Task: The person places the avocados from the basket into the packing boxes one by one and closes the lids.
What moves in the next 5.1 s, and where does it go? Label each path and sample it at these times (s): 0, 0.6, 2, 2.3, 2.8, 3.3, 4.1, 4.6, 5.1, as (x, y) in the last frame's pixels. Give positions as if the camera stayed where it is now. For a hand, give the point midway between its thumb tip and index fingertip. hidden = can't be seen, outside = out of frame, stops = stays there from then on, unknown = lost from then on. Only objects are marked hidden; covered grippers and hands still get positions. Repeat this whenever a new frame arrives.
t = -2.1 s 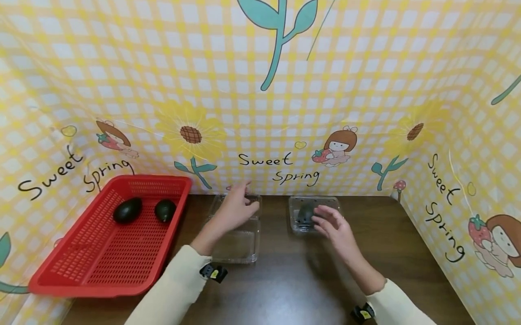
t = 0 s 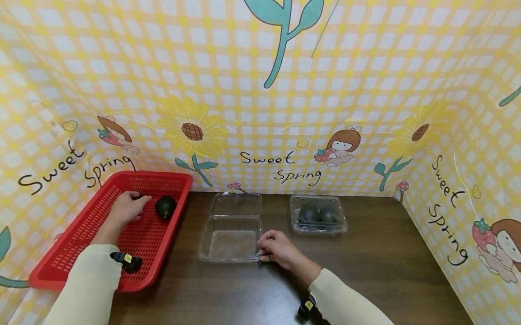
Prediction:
clear plastic clamshell box: (233, 233) (246, 237) (258, 240) stops
dark green avocado: (165, 208) (165, 208) (167, 208) (167, 208) (164, 205) (162, 195) (187, 190) (215, 202) (241, 218)
left hand: (137, 194) (135, 203) (162, 204) (163, 205) (161, 202) (157, 190) (183, 183) (211, 193) (236, 210)
right hand: (250, 241) (265, 244) (279, 245) stops

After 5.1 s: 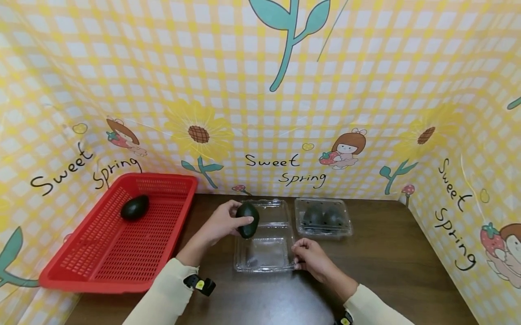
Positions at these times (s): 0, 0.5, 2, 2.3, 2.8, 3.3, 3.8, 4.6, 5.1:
dark green avocado: (247, 220) (265, 234) (276, 246) stops
left hand: (241, 212) (258, 227) (268, 239) (268, 237) (266, 237) (261, 234) (247, 221) (209, 195) (177, 183)

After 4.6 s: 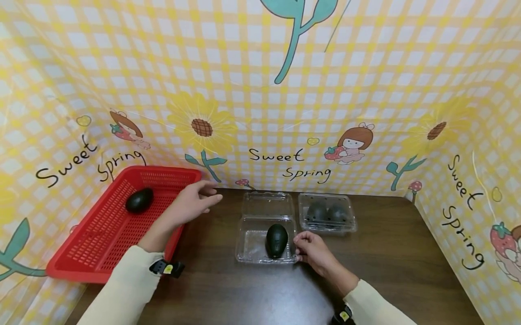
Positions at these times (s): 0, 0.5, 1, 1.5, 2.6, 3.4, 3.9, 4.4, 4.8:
dark green avocado: (139, 200) (139, 200) (139, 200) (139, 200) (143, 199) (147, 202) (146, 200) (147, 191) (151, 184)
left hand: (213, 190) (180, 177) (152, 177) (137, 183) (139, 198) (140, 203) (140, 199) (144, 189) (149, 181)

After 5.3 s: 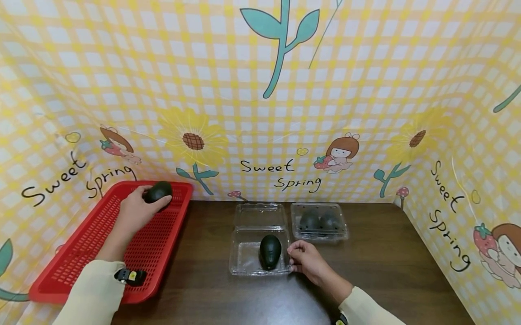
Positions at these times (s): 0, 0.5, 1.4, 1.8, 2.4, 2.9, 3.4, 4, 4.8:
dark green avocado: (158, 193) (175, 193) (216, 217) (232, 228) (247, 240) (253, 252) (257, 254) (254, 253) (249, 251)
left hand: (155, 191) (172, 191) (212, 213) (228, 224) (242, 232) (249, 236) (250, 247) (250, 239) (232, 209)

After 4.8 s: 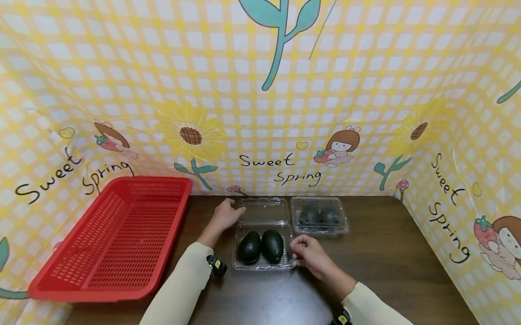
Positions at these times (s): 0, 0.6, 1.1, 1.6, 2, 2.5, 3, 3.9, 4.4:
left hand: (231, 204) (234, 210) (234, 206) (235, 202) (240, 199) (235, 218) (229, 235) (230, 245) (229, 246)

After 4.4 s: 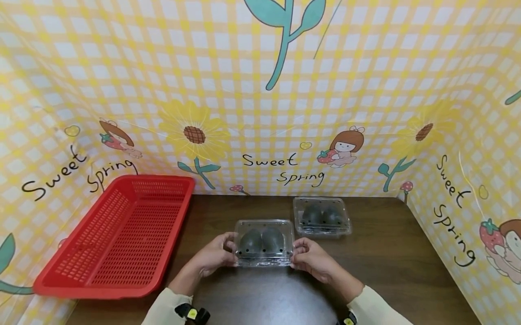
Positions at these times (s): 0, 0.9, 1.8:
clear plastic clamshell box: (264, 243) (262, 241) (259, 225)
left hand: (231, 246) (229, 244) (228, 230)
right hand: (283, 251) (278, 246) (271, 231)

